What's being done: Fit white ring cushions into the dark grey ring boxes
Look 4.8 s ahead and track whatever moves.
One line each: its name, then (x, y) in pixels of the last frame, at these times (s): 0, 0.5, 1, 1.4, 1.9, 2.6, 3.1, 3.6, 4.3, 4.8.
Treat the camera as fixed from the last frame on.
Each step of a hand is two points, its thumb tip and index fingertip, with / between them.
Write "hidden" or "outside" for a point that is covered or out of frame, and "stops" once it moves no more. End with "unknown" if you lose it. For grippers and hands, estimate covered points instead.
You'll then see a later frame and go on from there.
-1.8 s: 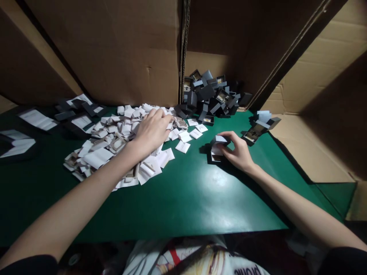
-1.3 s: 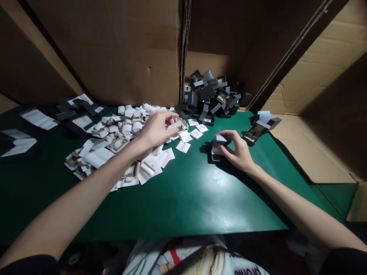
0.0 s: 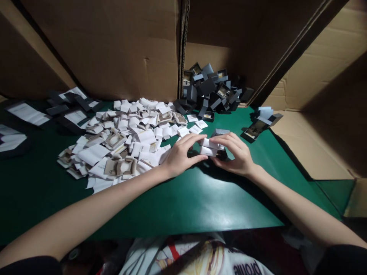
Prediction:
dark grey ring box: (220, 142) (220, 142) (220, 142) (220, 142) (220, 142) (220, 142) (211, 148) (202, 142) stops
white ring cushion: (209, 147) (209, 147) (203, 164) (199, 168) (208, 159) (203, 176) (201, 185) (209, 148) (204, 152) (205, 152)
right hand: (212, 157)/(210, 142) (210, 158)/(209, 141) (206, 171)/(203, 156) (202, 176)/(200, 161) (209, 166)/(210, 151) (209, 185)/(201, 171) (208, 194)/(198, 178) (211, 156)/(209, 144) (207, 161)/(204, 144) (208, 158)/(205, 147)

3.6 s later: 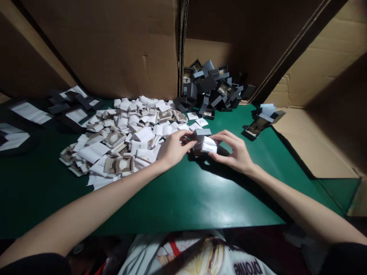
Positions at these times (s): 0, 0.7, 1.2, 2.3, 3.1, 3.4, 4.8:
dark grey ring box: (201, 140) (201, 142) (202, 142) (203, 143) (206, 144) (207, 143) (205, 147)
white ring cushion: (208, 146) (203, 150) (204, 150) (202, 151) (198, 152) (202, 148) (203, 145)
left hand: (196, 142)/(196, 136) (194, 144)/(196, 137) (195, 145)/(197, 137) (193, 144)/(200, 134) (196, 141)/(198, 139) (201, 142)/(200, 143) (203, 151)/(204, 142)
right hand: (210, 154)/(209, 141) (206, 159)/(203, 142) (207, 156)/(204, 145) (204, 160)/(202, 148) (211, 152)/(205, 150) (213, 151)/(209, 150) (209, 149)/(213, 153)

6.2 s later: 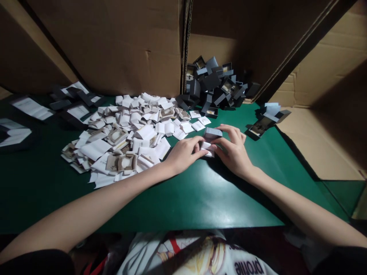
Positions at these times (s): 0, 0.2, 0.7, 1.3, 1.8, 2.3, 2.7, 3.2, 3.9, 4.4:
left hand: (207, 152)/(206, 145) (207, 153)/(205, 146) (209, 154)/(210, 147) (210, 154)/(210, 152) (208, 154)/(209, 151) (209, 156)/(211, 149) (210, 155)/(210, 151) (206, 155)/(209, 149) (202, 155)/(210, 146) (202, 156)/(212, 149)
right hand: (212, 145)/(213, 145) (214, 142)/(213, 144) (215, 142)/(214, 144) (215, 141)/(214, 142) (212, 144)/(212, 143) (214, 143)/(212, 143) (213, 143)/(211, 143) (214, 145)/(212, 146) (221, 142)/(209, 143) (220, 143)/(210, 144)

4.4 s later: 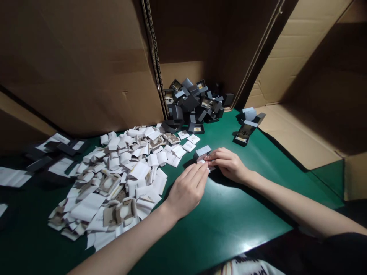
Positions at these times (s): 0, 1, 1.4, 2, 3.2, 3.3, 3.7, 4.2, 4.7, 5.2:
dark grey ring box: (204, 156) (204, 159) (202, 171) (182, 185) outside outside outside hidden hidden hidden
white ring cushion: (206, 166) (208, 166) (205, 181) (182, 194) hidden hidden hidden hidden hidden hidden
left hand: (202, 180)/(210, 170) (204, 185)/(212, 175) (200, 176)/(206, 164) (182, 176)/(185, 176) outside outside outside outside (4, 143)/(10, 126) (217, 218)/(221, 197)
right hand: (216, 162)/(207, 166) (230, 148)/(224, 152) (214, 162)/(209, 168) (202, 170)/(200, 177) (201, 169)/(200, 178) (201, 169)/(200, 178) (202, 170)/(201, 178) (202, 170)/(200, 179) (208, 161)/(201, 164) (226, 139)/(227, 134)

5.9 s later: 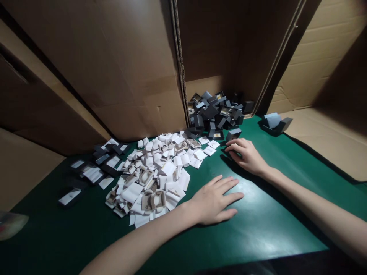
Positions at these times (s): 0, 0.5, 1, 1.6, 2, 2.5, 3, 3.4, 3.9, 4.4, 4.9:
dark grey ring box: (233, 137) (233, 140) (228, 139) (227, 138) (227, 138) (227, 138) (229, 137) (228, 139) (228, 140) (232, 142) (233, 147)
flat white lid insert: hidden hidden hidden hidden (224, 162) (226, 169) (243, 155) (235, 155) (230, 157) (236, 158) (243, 149)
right hand: (232, 152)/(226, 152) (240, 147)/(235, 150) (233, 151)/(228, 147) (215, 166)/(204, 162) (225, 155)/(223, 152) (228, 169)/(222, 158) (241, 146)/(241, 147) (241, 154)/(239, 151) (240, 155)/(240, 156) (238, 160)/(237, 159) (251, 148)/(247, 152)

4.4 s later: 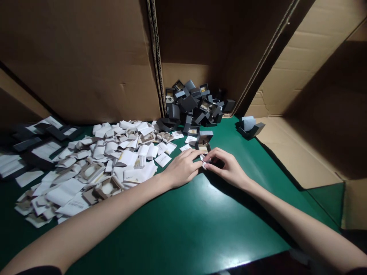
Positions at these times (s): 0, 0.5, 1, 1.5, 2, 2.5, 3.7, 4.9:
dark grey ring box: (204, 143) (205, 148) (209, 157) (211, 160) (210, 159) (210, 159) (210, 156) (206, 155)
flat white lid insert: (204, 161) (213, 153) (209, 158) (211, 157) (208, 158) (207, 157) (208, 159) (204, 157)
left hand: (198, 167)/(204, 168) (197, 164)/(209, 164) (208, 176)/(216, 172) (207, 171)/(214, 167) (206, 171)/(212, 167) (205, 170)/(211, 167) (205, 169)/(208, 168) (198, 168)/(203, 161)
right hand: (206, 164)/(206, 162) (221, 152)/(216, 157) (218, 156)/(209, 159) (220, 153)/(215, 156) (224, 155)/(214, 159) (224, 160)/(214, 166) (220, 162)/(210, 169) (221, 168)/(202, 163)

